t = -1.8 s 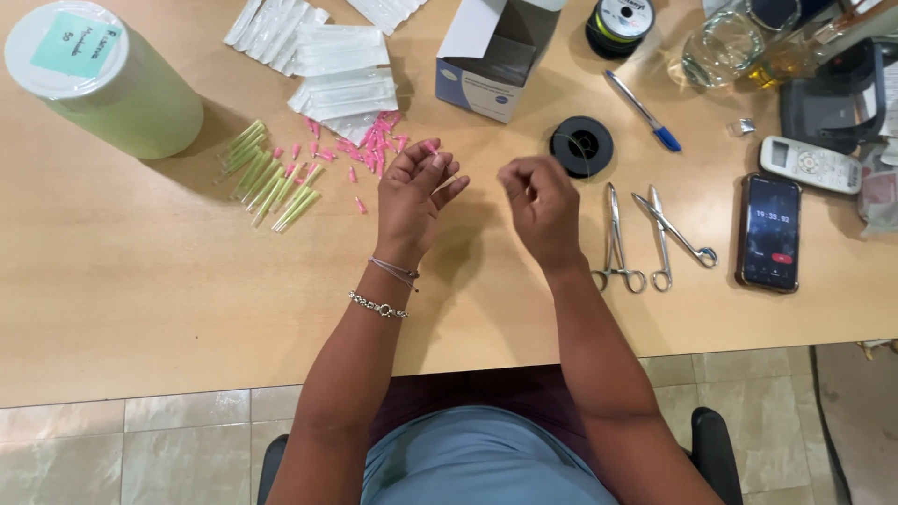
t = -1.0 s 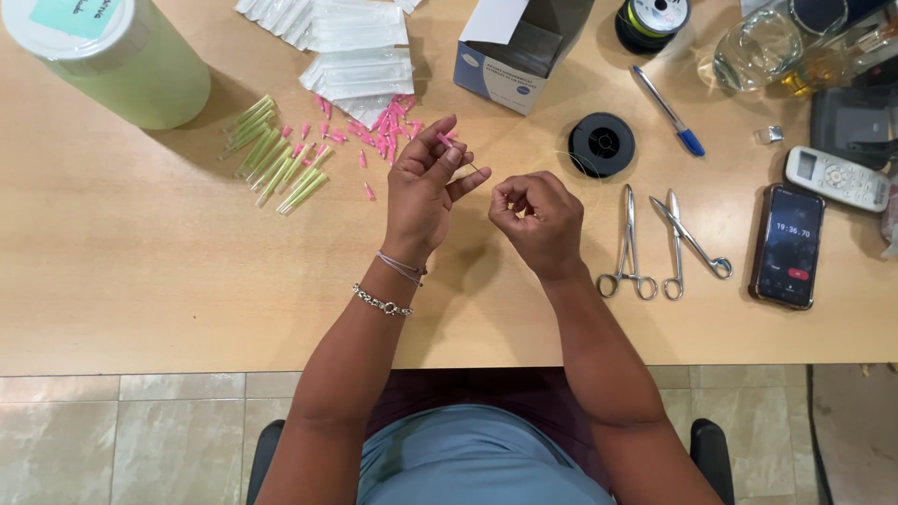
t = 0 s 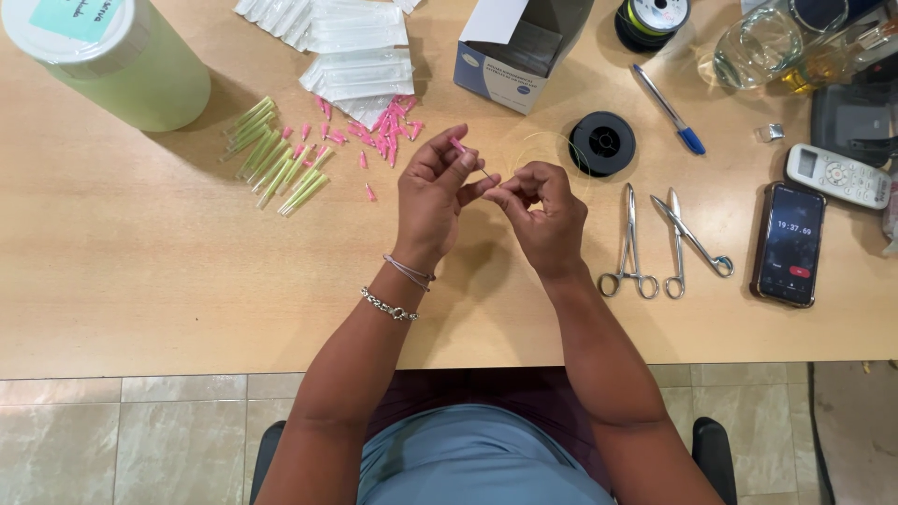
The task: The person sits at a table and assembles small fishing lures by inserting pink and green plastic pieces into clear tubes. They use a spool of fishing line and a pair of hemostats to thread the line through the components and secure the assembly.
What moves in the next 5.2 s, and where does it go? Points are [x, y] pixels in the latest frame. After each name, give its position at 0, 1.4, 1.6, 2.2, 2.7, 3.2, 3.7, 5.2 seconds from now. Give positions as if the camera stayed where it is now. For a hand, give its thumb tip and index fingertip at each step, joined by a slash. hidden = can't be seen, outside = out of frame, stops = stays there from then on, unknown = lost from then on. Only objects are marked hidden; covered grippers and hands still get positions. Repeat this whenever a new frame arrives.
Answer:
thin metal needle: [481, 168] [473, 167] [492, 182] [518, 219] [507, 214] [513, 222] stops
pink plastic needle hub: [459, 146] [454, 144] [480, 160] [519, 188] [509, 179] [518, 189] stops
strand of yellow-green fishing line: [540, 140] hidden hidden [580, 153] [528, 230] [574, 151] [523, 262] [529, 181]
left hand: [469, 154]/[462, 128] [461, 151]/[440, 119] [484, 166]/[473, 138] [519, 205]/[518, 178] [509, 193]/[506, 172] [517, 203]/[516, 179] stops
right hand: [491, 185]/[519, 175] [497, 190]/[516, 180] [495, 191]/[525, 170] [704, 142]/[692, 148] [540, 165]/[540, 170] [608, 138]/[606, 142] [541, 162]/[542, 163] [538, 165]/[534, 168]

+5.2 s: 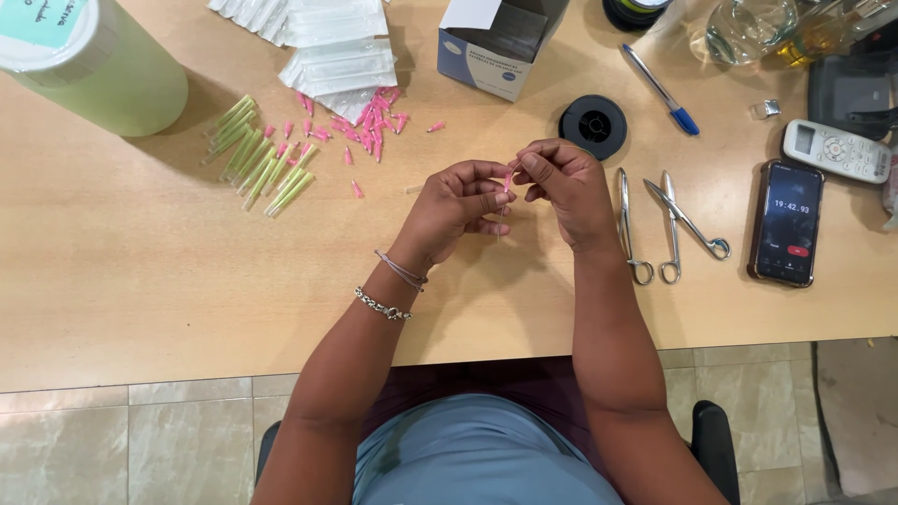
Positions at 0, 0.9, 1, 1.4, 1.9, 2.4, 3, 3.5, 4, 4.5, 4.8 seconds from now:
thin metal needle: [502, 215] [501, 215] [495, 210] [494, 203] [489, 192] [525, 200] [533, 185] [534, 177] stops
pink plastic needle hub: [508, 182] [504, 182] [498, 175] [492, 168] [476, 157] [506, 185] [497, 183] [499, 181] stops
curved steel hemostat: [626, 233] [626, 233] [626, 233] [626, 233] [626, 233] [626, 233] [626, 233] [622, 229] [600, 250] [521, 237] [517, 233]
strand of yellow-green fishing line: [516, 171] [512, 173] [506, 166] [500, 158] [489, 148] [477, 137] [466, 145] [459, 143] stops
left hand: [506, 196]/[506, 173] [504, 195]/[506, 170] [498, 189]/[499, 165] [492, 183]/[494, 158] [482, 168]/[476, 142] [513, 187]/[504, 173] [502, 184]/[492, 179] [498, 185]/[490, 179] [496, 182]/[488, 177] [505, 186]/[497, 183] [503, 185]/[495, 180]
right hand: [525, 155]/[522, 158] [531, 150]/[522, 146] [529, 151]/[518, 147] [523, 158]/[513, 153] [506, 194]/[510, 179] [532, 210]/[533, 204] [588, 277]/[611, 255] [610, 275]/[632, 249] [558, 293]/[588, 264] [500, 284]/[502, 277] [491, 273]/[504, 281]

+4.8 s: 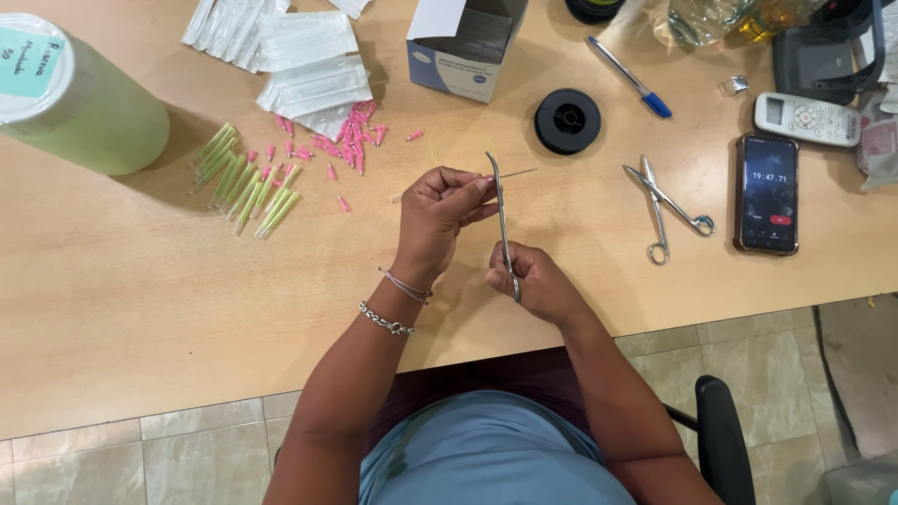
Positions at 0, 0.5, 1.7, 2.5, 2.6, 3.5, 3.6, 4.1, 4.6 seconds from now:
thin metal needle: [515, 173] [510, 173] [513, 182] [476, 137] [480, 144] [496, 149] [518, 137] hidden hidden
pink plastic needle hub: [485, 180] [481, 180] [482, 188] [452, 157] [453, 160] [467, 162] [459, 156] hidden hidden
curved steel hemostat: [502, 229] [499, 227] [497, 237] [563, 221] [570, 213] [594, 225] stops
strand of yellow-green fishing line: [434, 147] [434, 149] [427, 154] [426, 125] [415, 142] [423, 148] [484, 144] [508, 114] [560, 125]
left hand: [485, 183]/[476, 180] [482, 180]/[483, 183] [480, 183]/[486, 188] [442, 156]/[455, 157] [443, 158]/[457, 158] [457, 160]/[464, 163] [450, 156]/[457, 158] [146, 159]/[149, 156] unknown
right hand: [483, 271]/[496, 277] [477, 271]/[496, 284] [476, 274]/[500, 289] [573, 262]/[588, 236] [587, 250]/[600, 228] [501, 145]/[502, 146] [535, 126]/[533, 135] [641, 88]/[640, 94] [597, 93]/[605, 104]

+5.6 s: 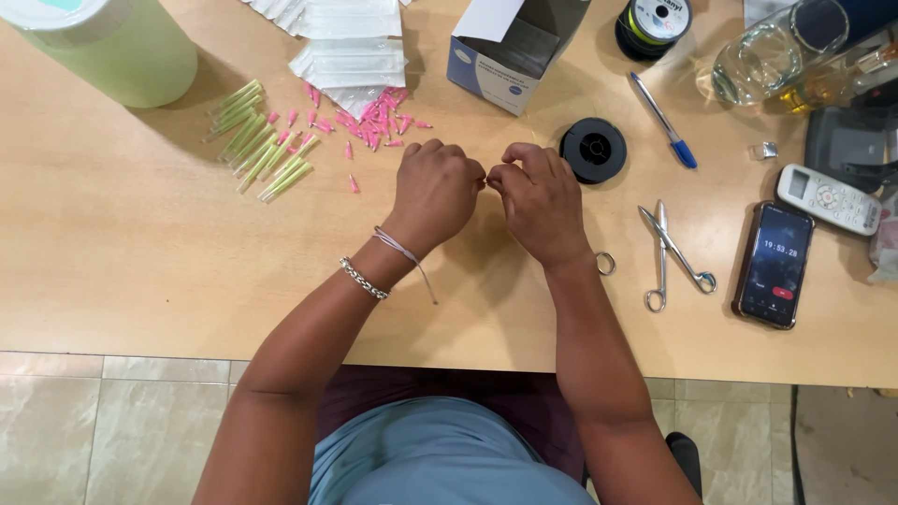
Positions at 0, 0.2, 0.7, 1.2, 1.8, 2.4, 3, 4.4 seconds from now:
strand of yellow-green fishing line: hidden hidden [573, 149] [574, 154] [585, 155] [590, 152] [590, 155] [578, 161]
left hand: [474, 180]/[475, 186] [474, 183]/[478, 183] [493, 203]/[496, 198] [495, 206]/[498, 198] [493, 207]/[499, 199] [492, 200]/[496, 193] [492, 201]/[496, 196] [490, 197]/[494, 187]
right hand: [488, 174]/[497, 179] [491, 173]/[503, 160] [511, 169]/[500, 172] [510, 171]/[505, 181] [510, 178]/[509, 183] [511, 175]/[506, 178] [505, 180]/[504, 185] [508, 193]/[512, 174]

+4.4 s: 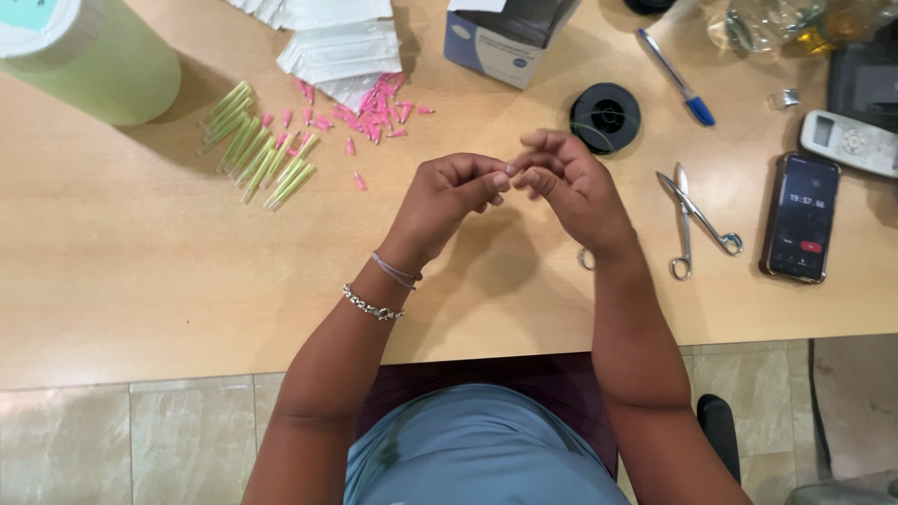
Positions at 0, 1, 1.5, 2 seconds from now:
thin metal needle: [502, 187] [523, 209] [558, 250] [556, 251]
curved steel hemostat: [585, 257] [675, 258] [666, 261] [671, 244]
strand of yellow-green fishing line: [596, 132] [581, 158] [595, 187] [597, 187]
left hand: [506, 180]/[509, 169] [527, 206]/[529, 190] [553, 249]/[559, 243] [553, 256]/[554, 254]
right hand: [524, 174]/[526, 153] [633, 306]/[677, 301] [562, 250]/[606, 257] [564, 245]/[604, 244]

